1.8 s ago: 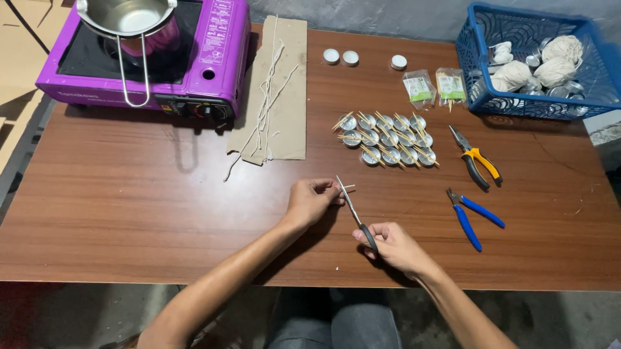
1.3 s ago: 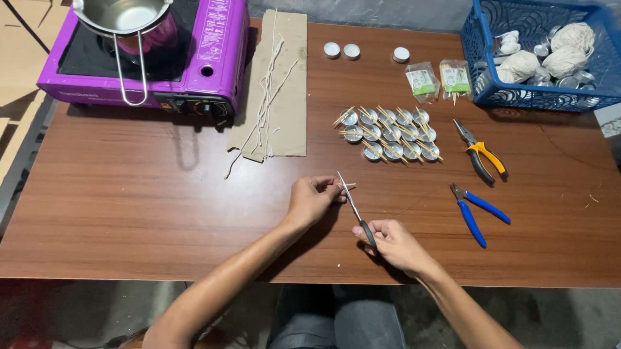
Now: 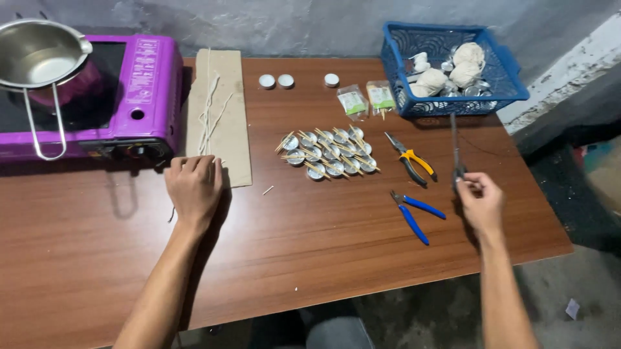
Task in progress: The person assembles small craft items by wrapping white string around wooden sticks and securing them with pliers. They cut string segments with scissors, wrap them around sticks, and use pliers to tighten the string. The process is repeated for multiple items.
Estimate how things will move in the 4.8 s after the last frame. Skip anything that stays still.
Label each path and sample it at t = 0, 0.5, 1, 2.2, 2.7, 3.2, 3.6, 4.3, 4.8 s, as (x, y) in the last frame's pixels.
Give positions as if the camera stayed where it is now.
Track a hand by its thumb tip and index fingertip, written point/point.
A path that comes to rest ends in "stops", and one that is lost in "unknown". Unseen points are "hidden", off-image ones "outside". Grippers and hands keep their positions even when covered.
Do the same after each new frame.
black-handled scissors: (457, 163) (462, 177) (481, 166) (429, 142) stops
pair of wooden toothpicks: hidden hidden hidden hidden hidden hidden (389, 110) (313, 208) (312, 211)
left hand: (217, 160)/(216, 163) (222, 161)/(222, 164) (220, 160)/(222, 163) (213, 159)/(216, 162) (217, 159)/(218, 160) (220, 160)/(221, 161) (218, 160)/(218, 160) (291, 209)/(297, 198) (299, 211)/(304, 208)
right hand: (460, 183)/(461, 182) (460, 200)/(461, 195) (487, 187)/(495, 184) (441, 146)/(446, 137) (388, 120)/(392, 119) (390, 115)/(394, 115) (393, 119)/(394, 119) (330, 213)/(329, 212) (324, 216)/(324, 214)

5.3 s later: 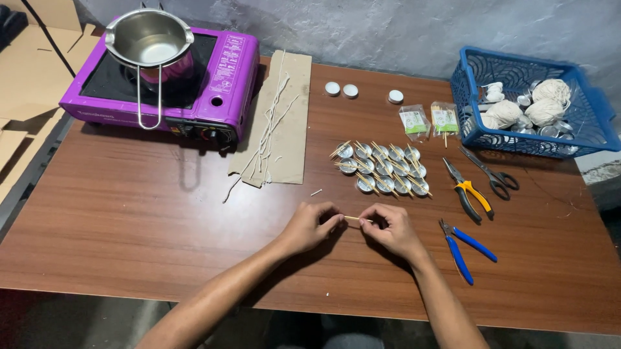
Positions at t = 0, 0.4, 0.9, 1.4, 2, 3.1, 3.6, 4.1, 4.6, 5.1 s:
pair of wooden toothpicks: (352, 218) (343, 203) (310, 165) (315, 169) (347, 207) (351, 215) (346, 222) (349, 226) (357, 222) (355, 225)
short white string piece: (316, 192) (316, 192) (316, 192) (316, 192) (367, 210) (358, 220) (351, 222) stops
left hand: (342, 218)/(345, 217) (327, 203)/(327, 202) (297, 174)/(300, 173) (303, 176)/(305, 176) (334, 211)/(335, 214) (337, 217)/(337, 219) (335, 221)/(336, 225) (338, 224)/(340, 227) (349, 228)/(355, 220) (345, 230)/(348, 230)
right hand: (361, 222)/(360, 220) (362, 220)/(360, 216) (359, 215)/(358, 214) (325, 199)/(324, 194) (373, 211)/(368, 211) (358, 222)/(355, 212) (355, 226)/(351, 223) (361, 230)/(357, 224) stops

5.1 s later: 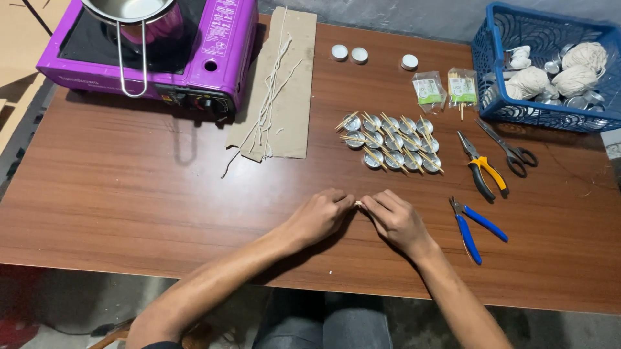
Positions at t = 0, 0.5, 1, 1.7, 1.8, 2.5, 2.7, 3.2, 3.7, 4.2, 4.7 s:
pair of wooden toothpicks: (358, 203) (358, 202) (360, 202) (358, 200) (357, 200) (359, 206) (362, 206) (365, 209) (366, 205) (371, 196) (382, 199)
short white string piece: (358, 203) (358, 202) (360, 203) (358, 201) (357, 201) (359, 206) (356, 205) (358, 209) (360, 205) (365, 197) (377, 200)
left hand: (347, 208)/(350, 208) (349, 207)/(351, 208) (346, 210)/(353, 205) (348, 209)/(351, 209) (347, 209)/(350, 208) (347, 211)/(350, 209) (347, 214)/(348, 212) (358, 215)/(355, 215) (359, 212)/(359, 212) (361, 204)/(359, 205) (367, 207)/(369, 208)
right hand: (363, 204)/(361, 204) (363, 203)/(358, 199) (363, 203)/(357, 198) (362, 202)/(358, 199) (361, 203)/(357, 199) (362, 207)/(356, 205) (371, 214)/(370, 202) (470, 257)/(457, 243) (471, 260)/(453, 243) (416, 220)/(411, 211) (387, 207)/(386, 199)

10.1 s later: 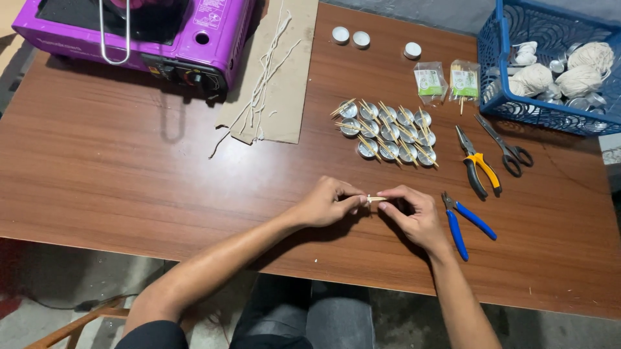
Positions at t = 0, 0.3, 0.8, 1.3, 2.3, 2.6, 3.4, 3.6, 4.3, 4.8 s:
pair of wooden toothpicks: (375, 199) (372, 202) (374, 200) (370, 199) (370, 203) (369, 209) (369, 223) (368, 215) (369, 198) (368, 206)
short white string piece: (369, 199) (367, 201) (368, 200) (368, 199) (367, 202) (367, 209) (363, 222) (364, 215) (362, 199) (364, 206)
left hand: (364, 201)/(371, 206) (362, 201)/(370, 203) (365, 204)/(371, 204) (363, 203)/(371, 203) (361, 204)/(367, 207) (361, 210)/(366, 216) (359, 219)/(361, 228) (358, 213)/(360, 221) (358, 202)/(363, 207) (358, 208)/(359, 216)
right hand: (379, 204)/(377, 195) (375, 205)/(373, 199) (375, 204)/(381, 189) (374, 202)/(373, 201) (374, 207)/(374, 201) (371, 211)/(371, 208) (375, 217)/(378, 214) (377, 210)/(385, 211) (374, 207)/(373, 210) (375, 201)/(374, 199)

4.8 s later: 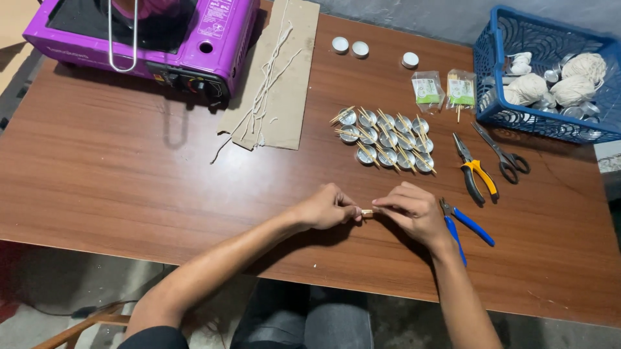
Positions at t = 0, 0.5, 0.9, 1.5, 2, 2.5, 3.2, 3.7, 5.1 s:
blue-handled cutting pliers: (457, 220) (457, 220) (457, 220) (457, 220) (454, 221) (444, 230) (400, 197) stops
pair of wooden toothpicks: (367, 211) (363, 190) (360, 186) (363, 185) (362, 188) (366, 191) stops
short white string piece: (363, 211) (359, 191) (355, 188) (358, 188) (358, 189) (362, 192) stops
left hand: (357, 213)/(358, 221) (355, 195)/(360, 197) (351, 189)/(358, 197) (355, 190)/(361, 199) (355, 193)/(361, 194) stops
right hand: (374, 206)/(372, 204) (395, 208)/(393, 198) (464, 299)/(514, 275) (538, 309)/(578, 302) (444, 243)/(470, 221) (445, 244)/(451, 212) (394, 206)/(397, 192) stops

